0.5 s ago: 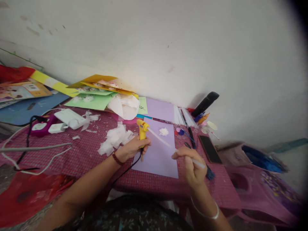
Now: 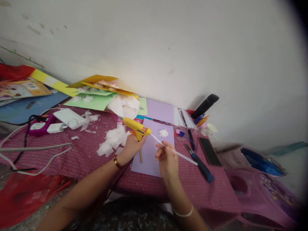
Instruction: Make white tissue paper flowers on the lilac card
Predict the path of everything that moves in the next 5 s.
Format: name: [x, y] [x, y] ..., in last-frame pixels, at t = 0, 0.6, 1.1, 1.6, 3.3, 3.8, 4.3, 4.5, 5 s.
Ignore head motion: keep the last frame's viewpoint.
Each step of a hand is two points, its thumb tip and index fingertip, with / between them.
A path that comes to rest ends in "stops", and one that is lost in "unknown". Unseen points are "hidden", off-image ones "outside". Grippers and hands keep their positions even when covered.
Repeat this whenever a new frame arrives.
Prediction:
yellow hot glue gun: [137, 128] [145, 129] [147, 131] [126, 128] [52, 149] [24, 144] [37, 145] [36, 145] [38, 146]
long translucent glue stick: [174, 150] [179, 149] [178, 157] [157, 153] [83, 147] [71, 137] [75, 129] [75, 130] [73, 130]
left hand: [146, 135]/[143, 141] [147, 141]/[145, 145] [154, 143]/[150, 149] [137, 145]/[131, 150] [74, 164]/[57, 174] [54, 150]/[40, 155] [54, 148]/[47, 159] [77, 148]/[68, 158] [122, 125]/[119, 127]
right hand: [167, 145]/[163, 143] [168, 142]/[165, 140] [162, 144]/[162, 138] [161, 147]/[160, 144] [154, 160]/[151, 161] [153, 162]/[148, 162] [148, 166]/[143, 167] [146, 165]/[141, 166] [150, 144]/[147, 143]

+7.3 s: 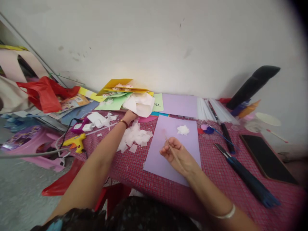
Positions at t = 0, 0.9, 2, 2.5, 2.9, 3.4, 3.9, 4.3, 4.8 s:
pointed wooden stick: [173, 153] [178, 136] [173, 137] [176, 139] [176, 139] [175, 138] [182, 131] [185, 116] [179, 120]
small white tissue square: hidden [158, 114] [160, 116] [161, 115] [161, 114] [163, 119] [163, 125] stops
left hand: [140, 114]/[139, 114] [159, 114]/[157, 114] [159, 117]/[159, 117] [161, 116]/[160, 116] [161, 116]/[160, 116] [163, 121]/[162, 120] [161, 126]/[161, 126] stops
right hand: [169, 147]/[170, 144] [175, 136]/[174, 137] [170, 138]/[170, 141] [174, 138]/[173, 141] [174, 138]/[173, 141] [172, 139]/[170, 141] [177, 132]/[176, 132] [178, 115]/[179, 116] [174, 121]/[173, 120]

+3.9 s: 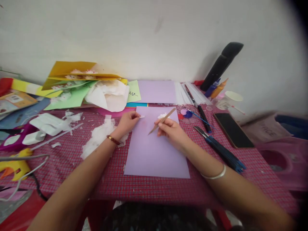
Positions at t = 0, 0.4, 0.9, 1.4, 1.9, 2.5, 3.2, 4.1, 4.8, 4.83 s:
pointed wooden stick: [162, 121] [164, 103] [159, 109] [157, 111] [157, 111] [154, 112] [149, 104] [156, 96] [155, 113] [155, 114]
right hand: [158, 124]/[156, 123] [156, 103]/[157, 104] [153, 111]/[152, 110] [152, 113]/[150, 113] [152, 114]/[150, 113] [150, 115]/[147, 115] [147, 109]/[146, 111] [152, 98]/[153, 100] [152, 116]/[151, 114] [151, 116]/[151, 114]

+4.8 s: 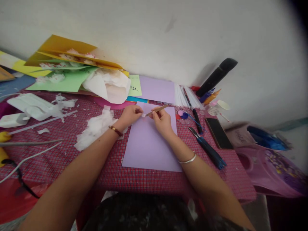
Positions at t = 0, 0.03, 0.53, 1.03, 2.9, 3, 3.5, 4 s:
pointed wooden stick: [156, 110] [157, 111] [159, 110] [166, 111] [159, 120] [159, 120] [160, 120] [157, 120]
left hand: [140, 114]/[142, 115] [140, 114]/[142, 115] [138, 110]/[142, 109] [108, 107]/[104, 111] [146, 113]/[142, 117] [144, 111]/[140, 116] [139, 122]/[139, 124] [140, 129]/[137, 131]
right hand: [153, 112]/[152, 111] [153, 112]/[152, 111] [155, 110]/[154, 110] [162, 111]/[162, 110] [157, 122]/[151, 119] stops

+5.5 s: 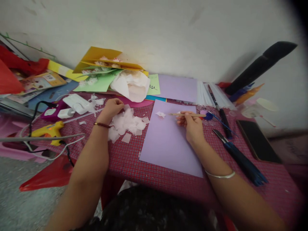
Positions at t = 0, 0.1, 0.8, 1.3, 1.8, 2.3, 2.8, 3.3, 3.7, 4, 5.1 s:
pointed wooden stick: [187, 115] [189, 116] [173, 117] [175, 117] [173, 118] [169, 119] [167, 122] [180, 115] [180, 117] [178, 118] [178, 116]
small white tissue square: [126, 107] [124, 103] [150, 111] [159, 115] [160, 114] [160, 115] [160, 115] [161, 115] hidden hidden hidden
small white tissue square: hidden hidden hidden hidden hidden hidden hidden hidden hidden [131, 112] [148, 112]
left hand: [123, 106]/[123, 108] [120, 104]/[121, 105] [146, 112]/[147, 109] [156, 117]/[157, 120] [155, 117]/[157, 120] [154, 117]/[156, 119] [151, 116]/[156, 115] [138, 104]/[140, 104] [125, 106]/[125, 109] [131, 112]/[130, 112] [146, 110]/[145, 113]
right hand: [185, 112]/[182, 113] [186, 112]/[182, 113] [171, 118]/[166, 115] [173, 117]/[167, 115] [170, 118]/[164, 116] [167, 121]/[161, 118] [166, 122]/[160, 120] [178, 112]/[173, 113] [179, 113]/[175, 116] [177, 114]/[173, 118] [175, 113]/[173, 114]

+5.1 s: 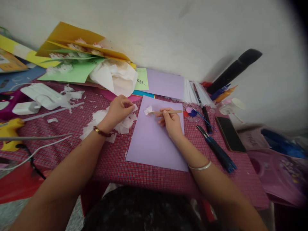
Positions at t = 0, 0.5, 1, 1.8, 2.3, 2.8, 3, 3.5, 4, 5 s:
pointed wooden stick: [166, 112] [169, 112] [164, 112] [162, 114] [164, 113] [162, 113] [162, 113] [163, 113] [162, 114] [155, 117]
small white tissue square: [135, 108] [137, 110] [137, 111] [138, 115] [138, 115] [138, 115] [138, 114] [147, 111] [149, 112] [150, 111]
left hand: [133, 106]/[132, 109] [136, 110]/[135, 113] [136, 112]/[135, 114] [137, 114]/[136, 117] [137, 115]/[136, 117] [137, 115]/[136, 117] [137, 112]/[135, 115] [143, 113]/[144, 115] [144, 114]/[146, 116] [130, 100]/[129, 105]
right hand: [164, 109]/[161, 111] [166, 109]/[164, 112] [161, 110]/[159, 112] [159, 113]/[156, 114] [162, 111]/[158, 111] [160, 112]/[156, 113] [160, 112]/[155, 112] [160, 112]/[156, 112] [159, 113]/[154, 113] [155, 120]/[149, 118]

